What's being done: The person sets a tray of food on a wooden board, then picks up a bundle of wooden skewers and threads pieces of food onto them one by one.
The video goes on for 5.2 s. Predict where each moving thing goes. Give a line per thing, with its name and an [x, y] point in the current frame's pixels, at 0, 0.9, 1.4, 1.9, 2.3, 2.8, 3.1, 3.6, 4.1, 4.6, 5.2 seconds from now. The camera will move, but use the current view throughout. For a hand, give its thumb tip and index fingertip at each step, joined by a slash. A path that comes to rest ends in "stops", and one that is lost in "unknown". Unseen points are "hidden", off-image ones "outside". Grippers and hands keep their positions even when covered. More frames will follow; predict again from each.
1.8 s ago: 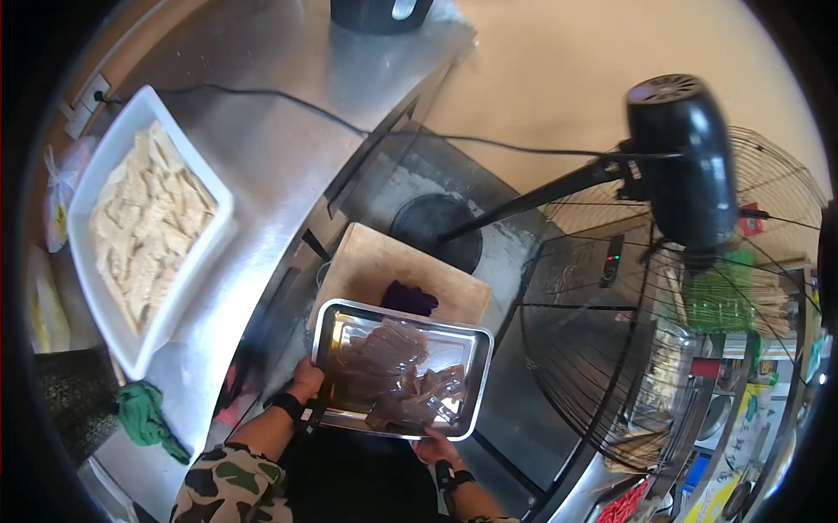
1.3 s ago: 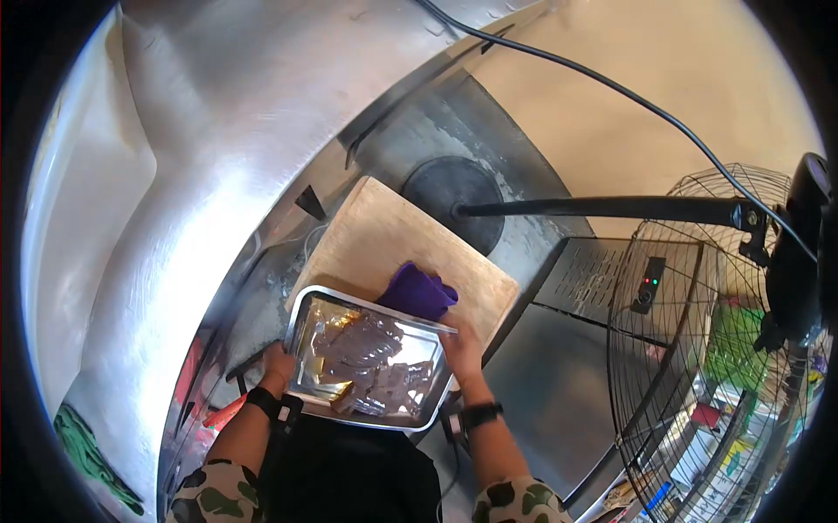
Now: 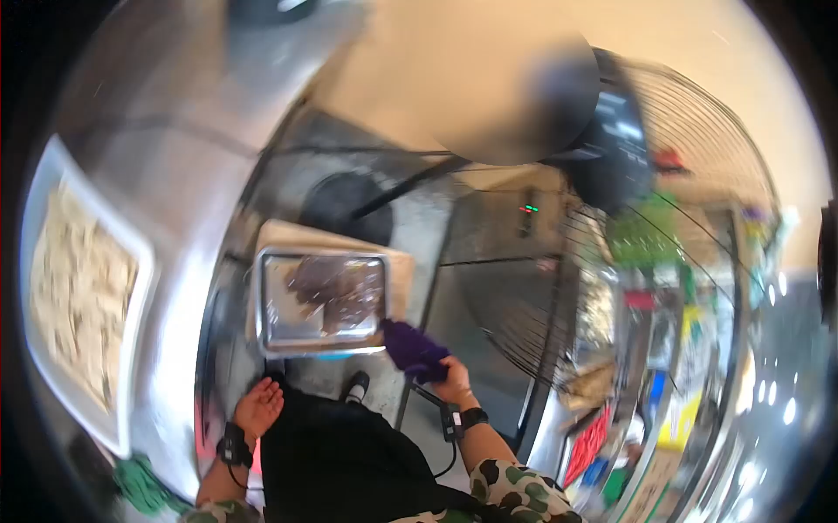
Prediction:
purple cloth gloves: [414, 350] [551, 448] [542, 454] stops
folding wooden stool with red seat: hidden hidden [321, 428] [297, 413] [329, 419] [322, 423] [329, 411] hidden hidden hidden hidden
left hand: [263, 390]/[266, 378] [337, 469]/[339, 459] [278, 417]/[284, 407] [281, 402]/[284, 401] [275, 403]/[277, 401] [287, 400]/[289, 399] [307, 398]/[308, 396] [280, 380]/[283, 381] [259, 377]/[263, 373] [254, 316]/[248, 309] [269, 305]/[254, 294]
right hand: [440, 358]/[432, 352] [572, 469]/[585, 464] [312, 445]/[308, 443] [298, 433]/[296, 435] [339, 434]/[339, 433] [308, 429]/[306, 430] [316, 427]/[313, 426] [322, 382]/[320, 380] [349, 402]/[349, 395] [376, 354]/[372, 353] [344, 352]/[343, 350]

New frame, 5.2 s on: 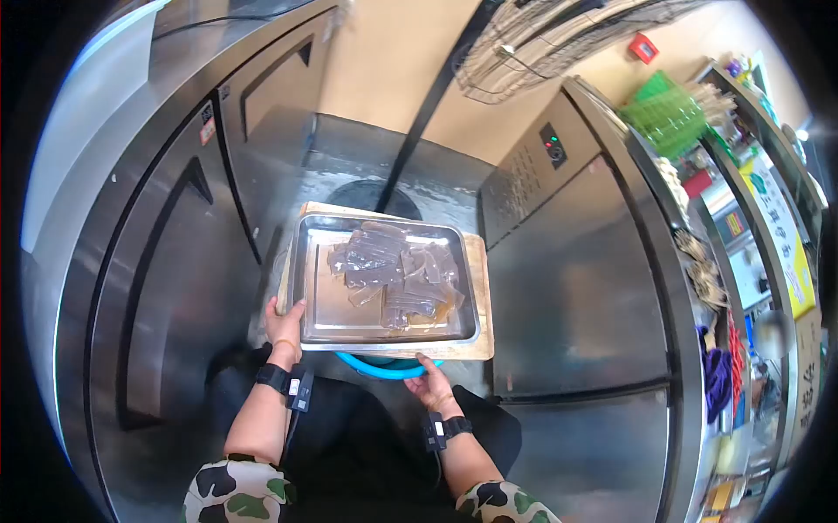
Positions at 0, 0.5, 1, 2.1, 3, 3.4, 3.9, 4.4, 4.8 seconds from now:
steel tray: [384, 282] [389, 295] [373, 308] [377, 291] stops
wooden cutting board: [388, 284] [397, 292] [382, 304] [380, 294] stops
pile of translucent brown food slices: [395, 276] [403, 293] [390, 310] [379, 293] [365, 292] [371, 291] [370, 295] [370, 299] [380, 292]
left hand: [299, 303]/[277, 296] [298, 311]/[303, 294] [282, 320]/[287, 304] [296, 268]/[298, 249] [311, 248]/[314, 239] [336, 270]/[339, 256] [344, 330]/[357, 304] [357, 288]/[358, 284] [366, 311]/[374, 296]
right hand: [419, 356]/[416, 357] [467, 369]/[463, 368] [439, 379]/[427, 367] [427, 407]/[424, 398] [390, 285]/[387, 266] [377, 317]/[377, 292] [406, 302]/[419, 281] [393, 306]/[396, 280] [398, 315]/[393, 296]

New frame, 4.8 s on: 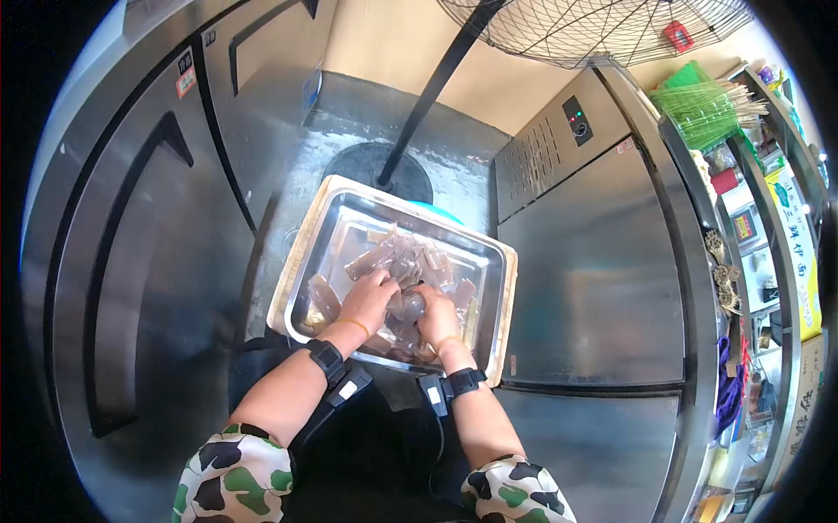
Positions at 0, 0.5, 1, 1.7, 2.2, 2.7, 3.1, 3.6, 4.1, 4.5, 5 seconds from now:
pile of translucent brown food slices: [405, 288] [409, 289] [413, 293] [416, 289] [414, 287] [421, 287] [418, 289] [424, 288] [420, 289] [414, 290] [415, 297]
left hand: [387, 308]/[397, 291] [386, 298]/[395, 246] [402, 284]/[404, 264] [379, 288]/[390, 272] [378, 283]/[391, 271] [408, 280]/[414, 259] [409, 280]/[410, 276] [420, 295]/[422, 258] [404, 276]/[403, 267] [392, 283]/[389, 231] [403, 256]/[407, 254]
right hand: [423, 312]/[418, 291] [432, 317]/[453, 267] [427, 292]/[433, 262] [435, 290]/[444, 267] [421, 291]/[418, 278] [422, 293]/[428, 261] [406, 290]/[408, 271] [447, 275]/[447, 269] [421, 287]/[419, 287] [431, 285]/[460, 251] [445, 287]/[438, 260]

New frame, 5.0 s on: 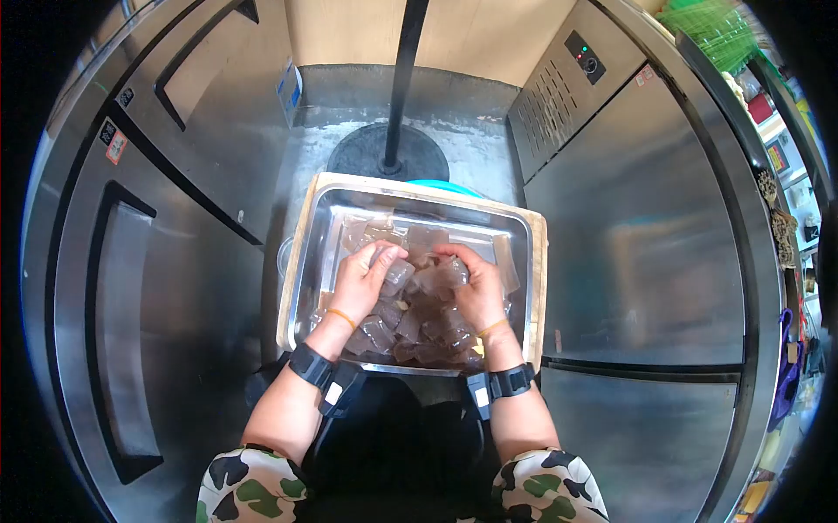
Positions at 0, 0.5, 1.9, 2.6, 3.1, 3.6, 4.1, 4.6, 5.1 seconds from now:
left hand: [394, 254]/[400, 249] [370, 353]/[388, 293] [389, 286]/[388, 268] [381, 250]/[373, 211] [391, 261]/[383, 246] [376, 311]/[373, 290] [365, 344]/[377, 284] [378, 276]/[376, 269] [380, 307]/[400, 275]
right hand: [453, 279]/[439, 249] [447, 353]/[445, 292] [458, 278]/[461, 257] [438, 266]/[439, 221] [440, 260]/[437, 250] [439, 275]/[447, 274] [437, 353]/[434, 293] [463, 288]/[462, 267] [454, 304]/[450, 275]

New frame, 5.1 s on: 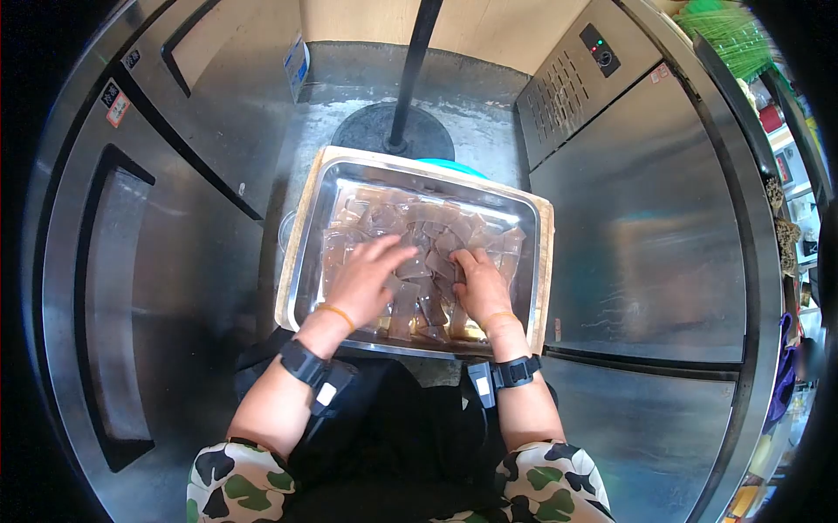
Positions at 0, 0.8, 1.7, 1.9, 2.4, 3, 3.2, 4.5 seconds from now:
pile of translucent brown food slices: [419, 265] [416, 271] [420, 273] [418, 267] [433, 275] stops
bundle of wooden skewers: [787, 241] [787, 241] [787, 241] [787, 241] [787, 241] [797, 256] stops
left hand: [386, 284]/[409, 251] [377, 278]/[384, 253] [363, 302]/[380, 263] [380, 268]/[380, 257] [374, 246]/[371, 249] [360, 243]/[360, 233] [363, 245]/[364, 241] [372, 261]/[371, 253]
right hand: [460, 285]/[457, 255] [440, 272]/[440, 246] [428, 248]/[430, 226] [449, 242]/[455, 223] [498, 282]/[504, 258] [790, 230]/[794, 222] [794, 243]/[803, 236] [778, 221]/[791, 228]

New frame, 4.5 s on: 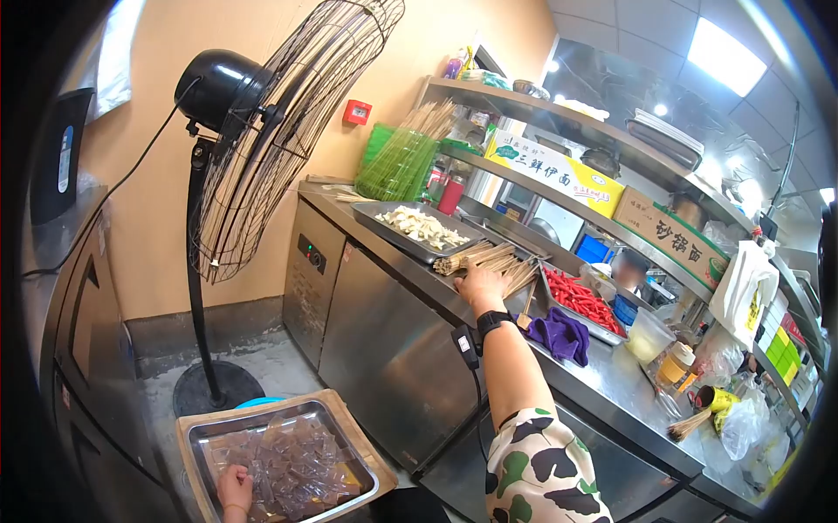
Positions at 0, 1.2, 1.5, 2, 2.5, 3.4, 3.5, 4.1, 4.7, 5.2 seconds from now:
bundle of wooden skewers: [498, 271] [487, 341] [423, 401] [375, 436] [496, 286] [504, 268] stops
bundle of wooden skewers: [461, 259] [461, 259] [461, 259] [461, 259] [461, 259] [470, 262] [465, 274] [454, 279] stops
left hand: [247, 479]/[243, 475] [250, 488]/[245, 481] [260, 485]/[256, 477] [258, 480]/[260, 470] [262, 478]/[261, 470] [267, 477]/[264, 472] [267, 477]/[265, 472] [261, 481]/[259, 476] [264, 481]/[262, 475] [270, 484]/[265, 478]
right hand: [453, 283]/[473, 270] [490, 350]/[473, 338] [413, 446]/[408, 435] [380, 492]/[373, 481] [490, 260]/[487, 267] [449, 277]/[464, 265] [448, 300]/[462, 285] [441, 272]/[437, 278] [443, 288]/[434, 297] [499, 280]/[503, 281]

